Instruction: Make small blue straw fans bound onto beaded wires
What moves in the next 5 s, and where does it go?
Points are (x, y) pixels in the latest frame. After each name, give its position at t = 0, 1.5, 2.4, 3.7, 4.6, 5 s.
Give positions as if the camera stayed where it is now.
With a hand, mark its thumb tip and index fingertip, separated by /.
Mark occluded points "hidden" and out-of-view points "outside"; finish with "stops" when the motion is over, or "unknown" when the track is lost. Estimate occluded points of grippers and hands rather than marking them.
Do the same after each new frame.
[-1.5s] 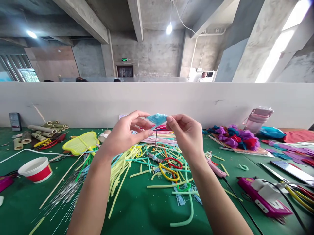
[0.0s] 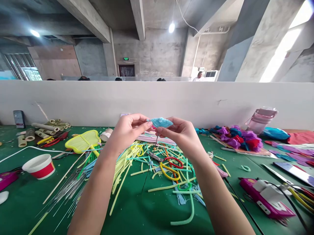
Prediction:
blue woven fan on beaded wire hoop: (160, 123) (168, 116) (172, 121) (166, 119) (160, 118) (154, 107)
left hand: (154, 123)/(153, 126) (158, 116)/(158, 122) (157, 125)/(161, 130) (154, 119)/(157, 123) (156, 121)/(152, 125) (144, 114)/(144, 116)
right hand: (156, 129)/(157, 126) (162, 119)/(158, 123) (162, 123)/(163, 131) (170, 115)/(168, 131) (166, 115)/(160, 127) (180, 111)/(176, 115)

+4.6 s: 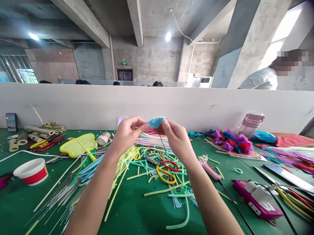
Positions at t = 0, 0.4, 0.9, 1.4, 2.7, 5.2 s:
blue woven fan on beaded wire hoop: (156, 123) (150, 112) (163, 122) (158, 121) (154, 124) (134, 120)
left hand: (152, 125)/(148, 129) (141, 118)/(141, 120) (154, 128)/(145, 119) (156, 124)/(155, 129) (151, 124)/(148, 128) (136, 121)/(131, 122)
right hand: (161, 120)/(156, 131) (173, 117)/(170, 120) (170, 116)/(170, 129) (164, 119)/(163, 130) (171, 117)/(163, 121) (177, 176)/(170, 165)

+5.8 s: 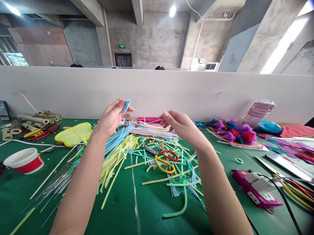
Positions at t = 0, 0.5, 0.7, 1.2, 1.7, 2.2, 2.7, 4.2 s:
blue woven fan on beaded wire hoop: (127, 106) (148, 119) (149, 119) (170, 113) (166, 117) (161, 118) (158, 118) (151, 117)
light blue fuzzy straw: hidden hidden hidden hidden (109, 142) (121, 137) (117, 146) (117, 144)
left hand: (127, 101)/(129, 106) (151, 113)/(151, 118) (151, 114)/(153, 116) (134, 140)/(133, 137) (132, 128)/(129, 132) (141, 117)/(141, 122) (142, 126)/(141, 130) (146, 119)/(144, 124)
right hand: (162, 112)/(159, 121) (150, 119)/(147, 117) (151, 121)/(148, 124) (172, 110)/(171, 116) (167, 113)/(167, 120) (164, 115)/(163, 121) (163, 116)/(160, 122) (160, 122)/(160, 120)

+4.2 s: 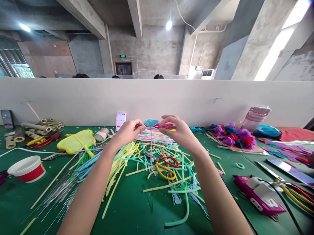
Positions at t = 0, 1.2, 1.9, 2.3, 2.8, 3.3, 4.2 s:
blue woven fan on beaded wire hoop: (151, 123) (153, 121) (151, 121) (150, 117) (151, 116) (152, 117) (151, 132)
light blue fuzzy straw: (119, 150) (120, 172) (118, 156) (115, 157) (116, 162) (116, 163) (133, 134)
left hand: (146, 126)/(144, 130) (145, 139)/(147, 135) (146, 129)/(143, 130) (146, 126)/(146, 126) (150, 125)/(147, 125) (146, 125)/(149, 123) (149, 136)/(149, 138)
right hand: (159, 128)/(159, 126) (160, 122)/(160, 125) (156, 124)/(156, 127) (158, 120)/(157, 120) (163, 117)/(160, 115) (165, 115)/(161, 116) (156, 127)/(153, 128)

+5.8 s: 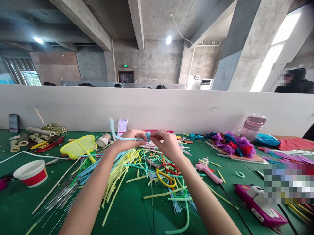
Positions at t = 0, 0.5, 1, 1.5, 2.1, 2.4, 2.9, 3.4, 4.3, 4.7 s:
blue woven fan on beaded wire hoop: (148, 136) (147, 135) (147, 136) (146, 134) (148, 132) (153, 128) (160, 124) (157, 124) stops
light blue fuzzy straw: (121, 138) (145, 121) (160, 129) (171, 127) (165, 122) (173, 121) (177, 120) (180, 119) (189, 117) (173, 135)
left hand: (146, 143)/(146, 141) (148, 137)/(142, 138) (147, 143)/(146, 143) (150, 138)/(149, 134) (152, 135)/(153, 133) (152, 134)/(149, 136) (155, 138)/(156, 141) (153, 134)/(150, 132) (152, 131)/(152, 135) (149, 129)/(149, 131)
right hand: (152, 138)/(150, 138) (151, 138)/(148, 138) (152, 137)/(150, 138) (151, 137)/(147, 137) (151, 134)/(151, 140) (157, 127)/(157, 133) (168, 122)/(167, 129) (167, 121)/(162, 128) (165, 124)/(165, 132) (161, 130)/(163, 129)

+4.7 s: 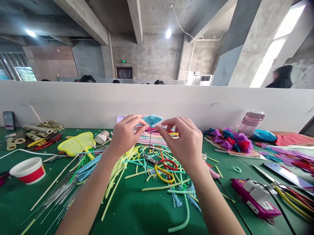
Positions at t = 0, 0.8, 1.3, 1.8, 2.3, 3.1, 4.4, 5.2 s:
blue woven fan on beaded wire hoop: (153, 121) (159, 122) (159, 122) (155, 123) (159, 128) (155, 127) (154, 129) (158, 132)
light blue fuzzy straw: (171, 131) (172, 133) (171, 134) (166, 154) (166, 158) (165, 153) (161, 137) (154, 130)
left hand: (147, 125)/(147, 127) (146, 123)/(147, 122) (148, 126)/(148, 122) (145, 118)/(145, 117) (149, 124)/(149, 122) (149, 126)/(145, 122) (149, 127)/(146, 129) (151, 128)/(153, 131)
right hand: (158, 126)/(161, 125) (159, 127)/(160, 118) (158, 127)/(160, 118) (157, 126)/(156, 119) (152, 130)/(153, 129) (152, 132)/(151, 119) (154, 137)/(150, 125) (151, 132)/(151, 133)

